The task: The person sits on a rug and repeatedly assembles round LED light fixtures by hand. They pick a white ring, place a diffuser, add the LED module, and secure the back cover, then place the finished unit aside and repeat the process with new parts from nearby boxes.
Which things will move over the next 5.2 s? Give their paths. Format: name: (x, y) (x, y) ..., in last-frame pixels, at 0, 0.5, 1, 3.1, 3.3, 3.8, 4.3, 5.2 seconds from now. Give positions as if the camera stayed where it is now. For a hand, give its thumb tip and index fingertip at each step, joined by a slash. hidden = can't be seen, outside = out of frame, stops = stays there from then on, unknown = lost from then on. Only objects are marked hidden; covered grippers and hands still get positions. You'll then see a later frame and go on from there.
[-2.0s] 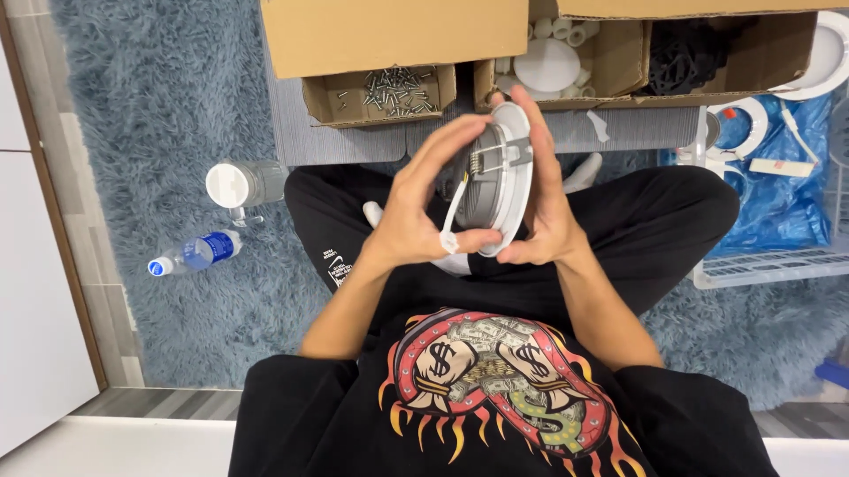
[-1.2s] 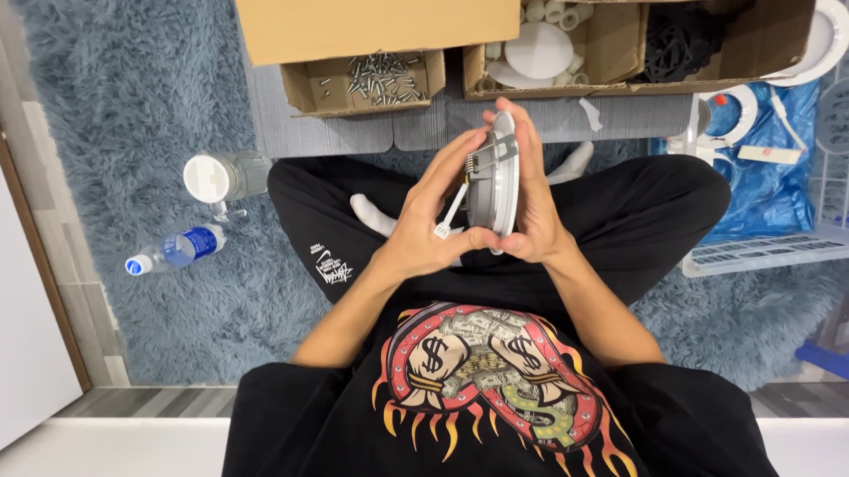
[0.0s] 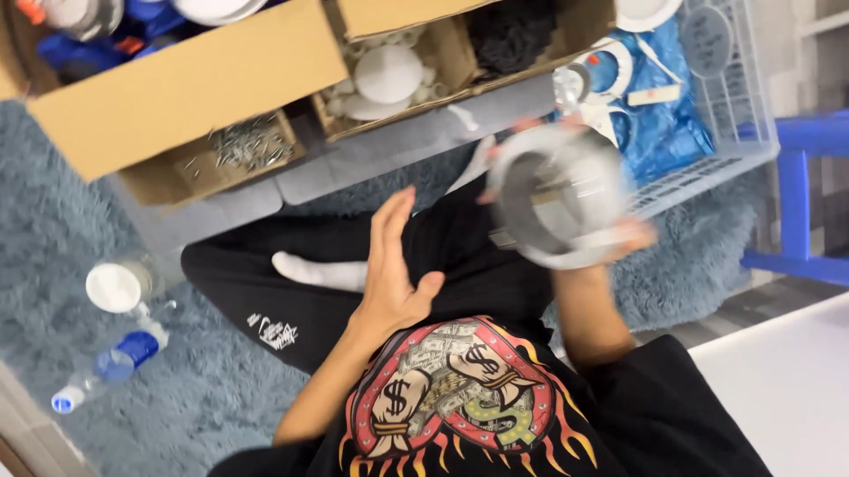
grey downlight with white rim and white cable: (560, 195) (621, 21) hidden (558, 79) stops
white plastic trim ring: hidden outside outside (287, 21) (293, 70) (294, 81) (297, 84) (284, 94)
frosted white diffuser disc: (387, 74) (387, 74) (387, 74) (387, 74) hidden hidden hidden (365, 89)
left hand: (442, 279)/(411, 195) (461, 283)/(454, 253) (447, 272)/(441, 251) (386, 276)/(385, 262) (285, 230)/(215, 197) (332, 146)/(228, 80) (340, 151)/(232, 79) (337, 158)/(217, 87)
right hand: (663, 196)/(616, 87) outside (559, 11)/outside (283, 69)/(279, 14) (310, 103)/(304, 48) (328, 111)/(304, 58) (362, 90)/(373, 74) (366, 79)/(367, 76)

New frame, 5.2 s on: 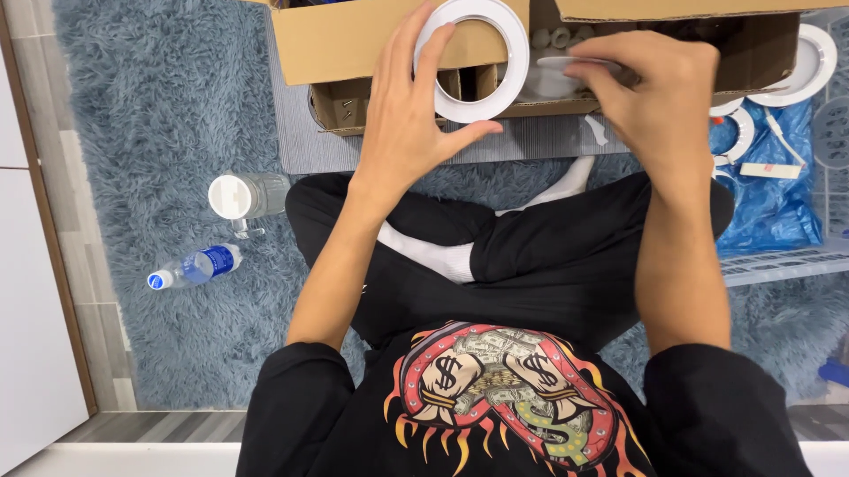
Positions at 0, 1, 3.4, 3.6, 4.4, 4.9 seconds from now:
frosted white diffuser disc: (573, 61) (472, 57) (473, 49) (473, 49) (473, 49) hidden
grey finned LED module with orange clips: hidden hidden (398, 9) (461, 109) (482, 85) (474, 55)
left hand: (508, 122)/(453, 28) (482, 96)/(467, 42) (453, 74)/(381, 11) (492, 156)/(464, 50) (482, 139)/(451, 30) (466, 95)/(451, 24)
right hand: (569, 56)/(574, 53) (545, 125)/(536, 124) (506, 188)/(497, 186) (551, 148)/(554, 112) (521, 79)/(538, 43) (504, 57)/(507, 29)

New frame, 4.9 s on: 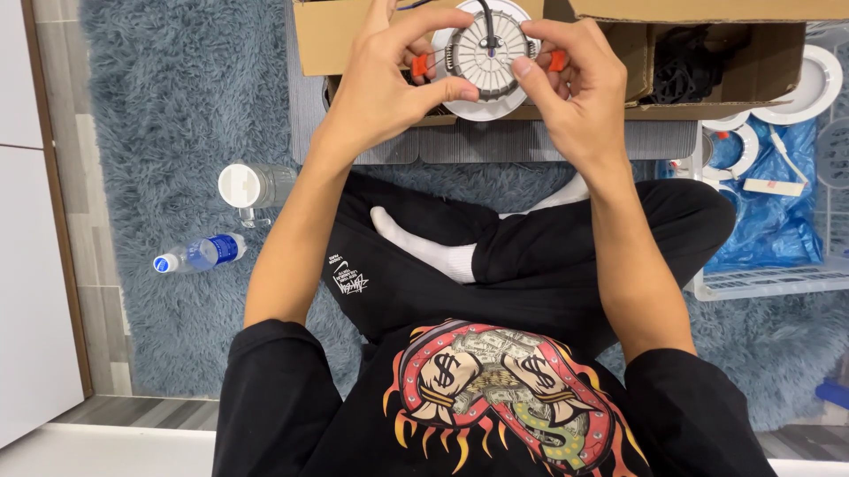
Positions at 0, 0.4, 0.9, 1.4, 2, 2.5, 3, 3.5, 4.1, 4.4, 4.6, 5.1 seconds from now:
white plastic trim ring: (484, 61) (484, 61) (484, 61) (484, 61) (484, 61) (500, 56) (538, 176) (530, 241) (517, 286) (533, 311) (548, 297) (834, 253)
grey finned LED module with orange clips: (490, 54) (486, 53) (487, 53) (488, 52) (487, 55) (495, 56) (496, 175) (497, 234) (492, 278) (506, 299) (517, 289) (791, 240)
left hand: (480, 93)/(469, 23) (476, 88)/(468, 24) (476, 84)/(472, 27) (477, 88)/(469, 29) (487, 99)/(483, 26) (510, 86)/(516, 13) (518, 212)/(506, 127) (522, 282)/(504, 192) (510, 301)/(494, 236) (526, 332)/(507, 260) (539, 324)/(516, 249) (529, 276)/(523, 235)
right hand: (518, 58)/(522, 31) (514, 61)/(517, 31) (514, 60)/(517, 31) (512, 62)/(517, 34) (510, 63)/(518, 36) (516, 62)/(522, 32) (517, 240)/(561, 99) (513, 298)/(553, 160) (541, 303)/(518, 198) (557, 317)/(525, 214) (570, 302)/(533, 208) outside

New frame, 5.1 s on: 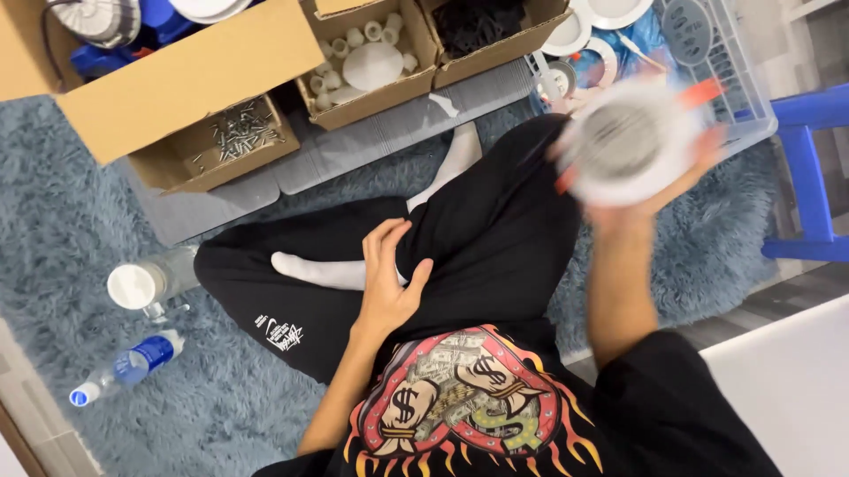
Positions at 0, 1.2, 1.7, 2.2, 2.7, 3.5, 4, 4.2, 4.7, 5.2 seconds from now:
white plastic trim ring: (631, 142) hidden outside stops
white plastic trim ring: (212, 4) (212, 4) (212, 4) hidden hidden (252, 64) (234, 70) (234, 70) (247, 69) (255, 69)
frosted white diffuser disc: (373, 66) (373, 66) (373, 66) (373, 66) (354, 71) (366, 45) (320, 87) (307, 105) (262, 68) (267, 68)
left hand: (427, 264)/(409, 226) (431, 252)/(425, 237) (362, 212)/(359, 200) unknown
right hand: (713, 131)/(651, 72) outside outside (420, 66)/(405, 44) (340, 79)/(359, 67) (379, 34)/(358, 31) (328, 71)/(326, 42) (316, 88)/(317, 60) (372, 176)/(369, 175) (363, 225)/(361, 225)

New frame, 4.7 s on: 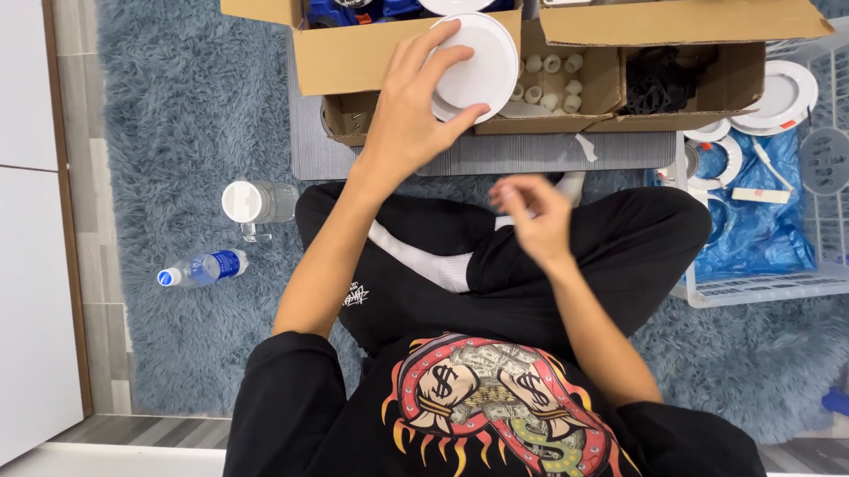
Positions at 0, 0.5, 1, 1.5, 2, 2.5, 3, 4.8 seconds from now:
white plastic trim ring: (468, 68) (470, 68) (472, 69) (474, 67) (471, 64) (498, 160) (489, 141) (465, 72)
frosted white diffuser disc: (470, 69) (470, 69) (470, 69) (474, 67) (470, 66) (495, 165) (485, 142) (467, 74)
left hand: (486, 109)/(469, 55) (481, 109)/(468, 52) (471, 94)/(464, 68) (472, 93)/(463, 63) (477, 110)/(460, 58) (501, 197)/(492, 142) (495, 176)/(472, 116) (423, 4)/outside
right hand: (505, 189)/(501, 187) (461, 227)/(457, 227) (456, 236)/(455, 236) (455, 240)/(455, 236) (457, 240)/(454, 236) (498, 181)/(518, 137) (510, 177)/(513, 147) (493, 194)/(491, 180)

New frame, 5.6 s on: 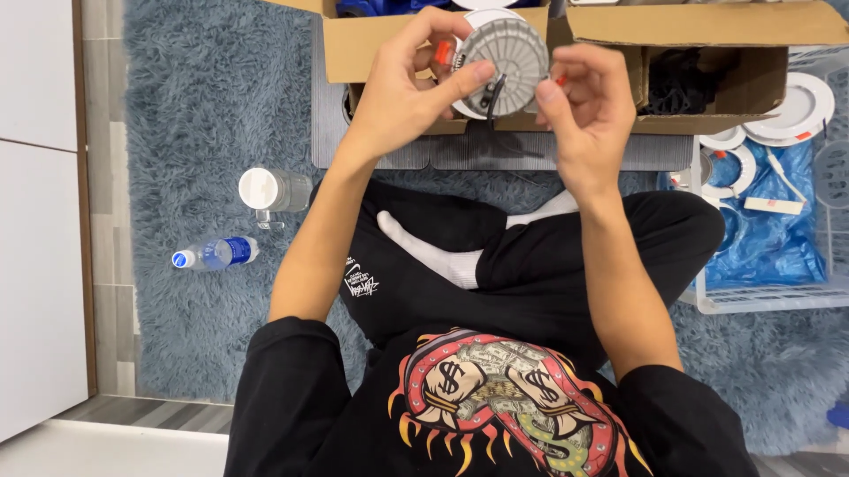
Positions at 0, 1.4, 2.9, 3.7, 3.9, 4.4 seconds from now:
white plastic trim ring: (491, 60) (491, 60) (504, 61) (475, 197) (432, 241) (438, 260)
frosted white diffuser disc: hidden hidden hidden (473, 196) (431, 241) (438, 260)
grey finned LED module with orange clips: (501, 68) (488, 61) (502, 74) (479, 239) (442, 272) (446, 288)
left hand: (488, 70)/(472, 44) (482, 56)/(472, 36) (489, 110)/(529, 39) (488, 260)/(490, 205) (425, 270)/(401, 202) (422, 255)/(420, 229)
right hand: (542, 82)/(560, 56) (510, 73)/(516, 38) (518, 72)/(525, 36) (496, 247)/(505, 220) (455, 281)/(455, 254) (461, 295)/(460, 271)

